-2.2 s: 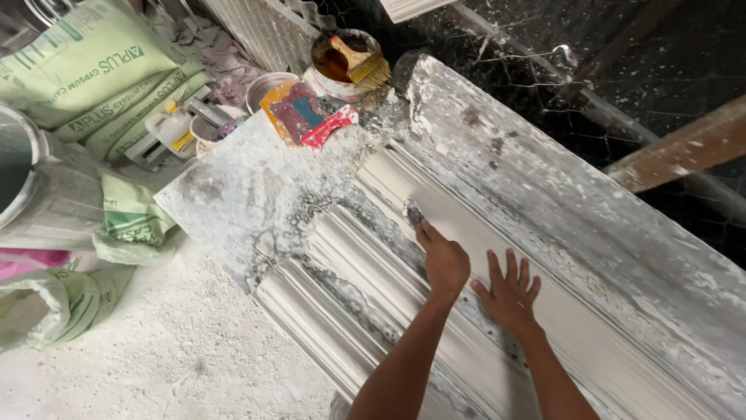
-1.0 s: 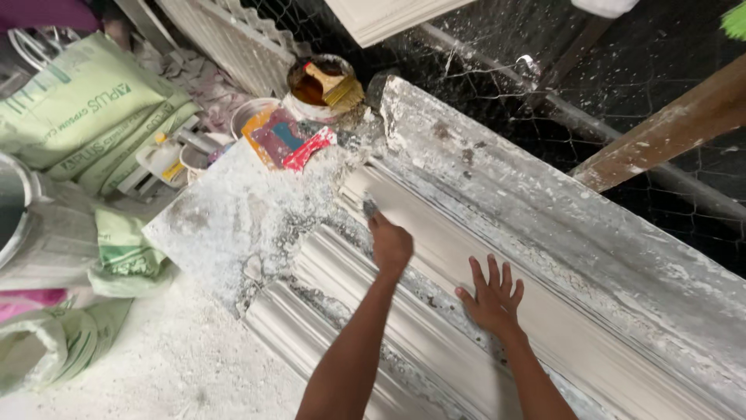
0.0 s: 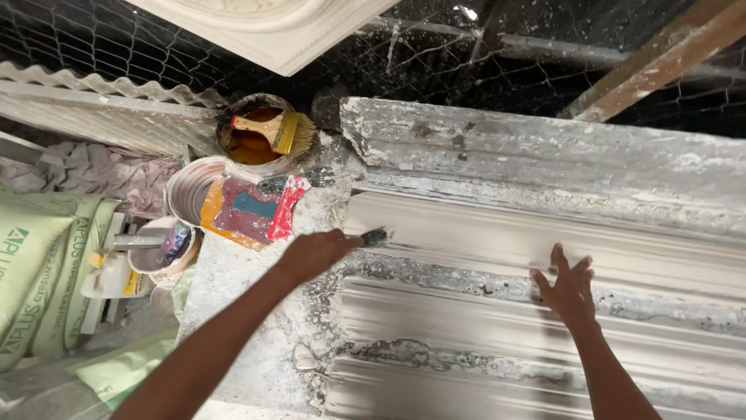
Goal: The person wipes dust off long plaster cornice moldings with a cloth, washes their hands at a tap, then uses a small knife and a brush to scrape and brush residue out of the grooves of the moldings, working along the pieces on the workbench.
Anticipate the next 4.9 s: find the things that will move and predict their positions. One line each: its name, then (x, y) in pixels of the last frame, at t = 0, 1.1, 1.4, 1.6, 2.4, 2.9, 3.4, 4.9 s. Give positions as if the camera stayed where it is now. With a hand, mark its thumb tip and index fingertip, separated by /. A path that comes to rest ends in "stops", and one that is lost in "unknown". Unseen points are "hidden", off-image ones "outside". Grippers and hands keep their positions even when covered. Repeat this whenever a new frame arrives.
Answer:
small putty knife with purple handle: (369, 239) (377, 239) (385, 240) (372, 238) (385, 241) (392, 244) (435, 249) (493, 258)
left hand: (342, 253)/(355, 241) (343, 249)/(356, 247) (356, 252)/(363, 248) (356, 254)/(366, 248) (370, 258)/(379, 255) (373, 262)/(389, 258) (398, 265)/(411, 262) (468, 269)/(467, 268)
right hand: (529, 269)/(561, 236) (528, 271)/(556, 245) (526, 270)/(556, 241) (525, 272)/(554, 245) (526, 271)/(556, 246) (525, 272)/(557, 245) (526, 273)/(554, 248) (553, 276)/(567, 246)

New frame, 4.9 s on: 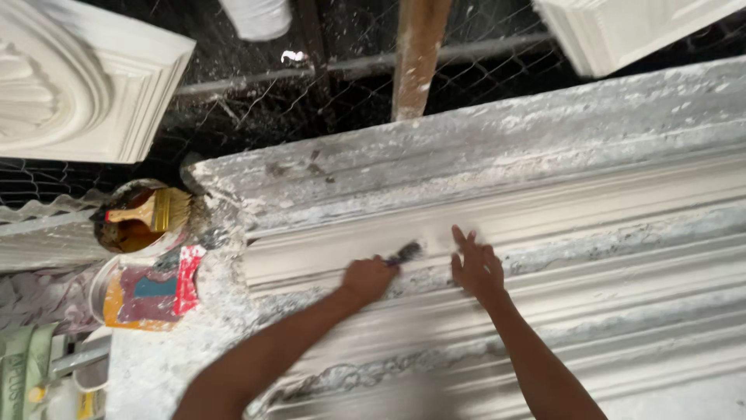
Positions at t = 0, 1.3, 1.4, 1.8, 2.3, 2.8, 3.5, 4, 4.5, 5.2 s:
small putty knife with purple handle: (402, 255) (459, 244) (442, 247) (466, 244) (497, 236) (548, 230) (614, 211) (636, 211) (658, 208) (685, 202)
left hand: (382, 274)/(383, 273) (439, 267)/(448, 261) (436, 268)/(445, 262) (453, 265)/(461, 261) (486, 258)/(496, 248) (536, 249)/(539, 243) (597, 230)/(598, 227) (631, 227)/(634, 221) (655, 224)/(657, 218) (676, 221)/(671, 217)
right hand: (457, 254)/(458, 224) (545, 248)/(562, 218) (548, 248)/(562, 213) (559, 248)/(566, 218) (627, 231)/(635, 201) (647, 220)/(669, 193) (689, 219)/(682, 192) outside outside outside

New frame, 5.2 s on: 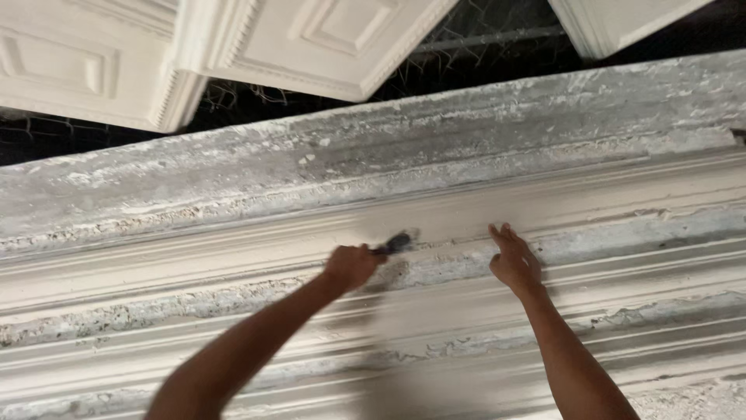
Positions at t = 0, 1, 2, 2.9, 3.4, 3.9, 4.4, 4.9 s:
small putty knife with purple handle: (393, 245) (447, 239) (471, 237) (508, 231) (543, 228) (585, 219) stops
left hand: (374, 266)/(382, 261) (424, 262)/(432, 255) (467, 256)/(474, 251) (499, 252)/(504, 246) (526, 245)/(529, 238) (574, 232)/(577, 213) (580, 228)/(574, 217) (575, 232)/(570, 217)
right hand: (501, 255)/(493, 223) (595, 239)/(595, 211) (599, 241)/(596, 213) (639, 235)/(638, 209) (656, 228)/(672, 196) (655, 223)/(680, 188) (658, 230)/(675, 199) (677, 228)/(674, 200)

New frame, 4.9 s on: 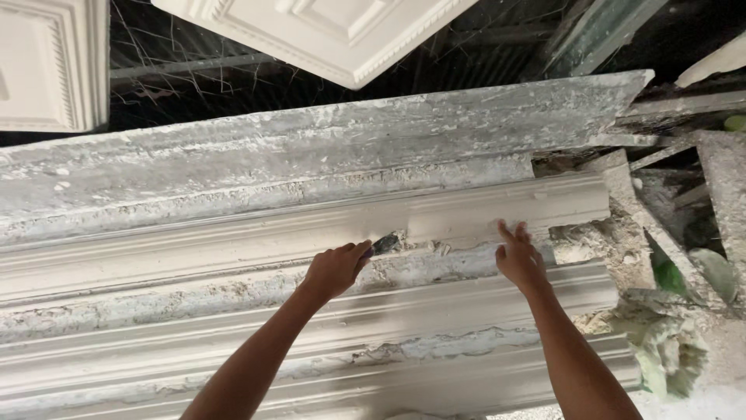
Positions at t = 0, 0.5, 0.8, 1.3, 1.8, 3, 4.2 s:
small putty knife with purple handle: (380, 246) (390, 247) (417, 241) (440, 243) (477, 240) (557, 232) (283, 358)
left hand: (364, 260)/(366, 243) (369, 265)/(380, 257) (390, 262)/(402, 253) (425, 261)/(435, 253) (465, 258)/(472, 253) (552, 255)/(552, 251) (288, 391)/(272, 370)
right hand: (501, 249)/(502, 221) (501, 249)/(501, 221) (498, 252)/(498, 224) (508, 255)/(511, 225) (576, 234)/(592, 210) (590, 237)/(576, 214) (356, 318)/(363, 313)

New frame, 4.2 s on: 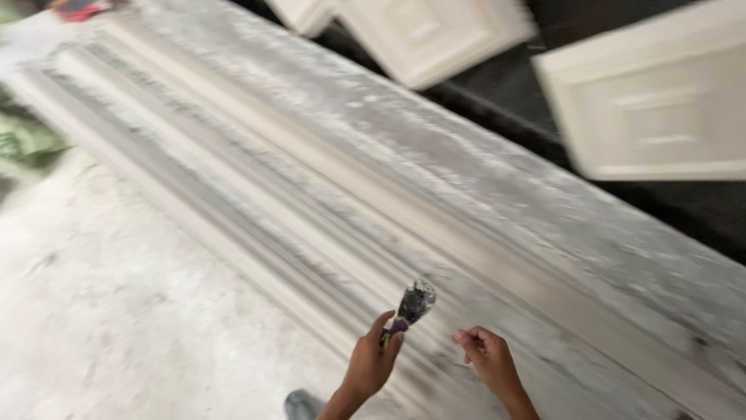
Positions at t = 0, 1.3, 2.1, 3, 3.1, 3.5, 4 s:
small putty knife with purple handle: (409, 310) (162, 108) (163, 56) (187, 62) (174, 54) (177, 57) (168, 48)
left hand: (399, 334)/(391, 312) (136, 113)/(145, 103) (171, 73)/(172, 74) (154, 61)/(151, 49) (152, 62)/(148, 50) (153, 62)/(151, 52) (154, 55)/(163, 59)
right hand: (460, 336)/(460, 339) (156, 112)/(164, 97) (156, 57)/(165, 55) (180, 59)/(192, 72) (169, 53)/(180, 68) (174, 54)/(186, 68) (159, 67)/(172, 78)

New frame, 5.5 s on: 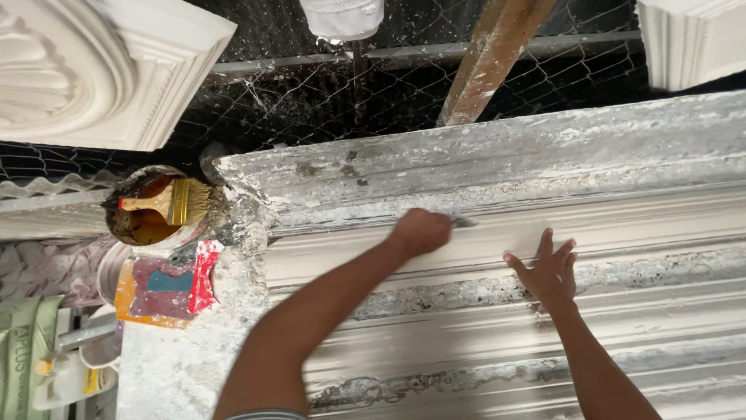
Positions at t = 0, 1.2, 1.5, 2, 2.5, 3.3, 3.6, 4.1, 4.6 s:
small putty knife with purple handle: (458, 222) (368, 218) (526, 199) (503, 216) (459, 200) (496, 212) (648, 200) (535, 206) (579, 191)
left hand: (439, 228)/(434, 229) (359, 231)/(355, 224) (516, 205)/(508, 208) (491, 222)/(495, 212) (459, 203)/(451, 193) (476, 221)/(484, 208) (631, 204)/(622, 205) (517, 210)/(533, 202) (586, 193)/(566, 184)
right hand: (505, 256)/(552, 228) (504, 260)/(542, 228) (508, 258)/(539, 230) (610, 248)/(640, 222) (614, 252)/(632, 224) (607, 253)/(637, 226) (612, 255)/(641, 227) (604, 255)/(633, 229) (732, 237)/outside

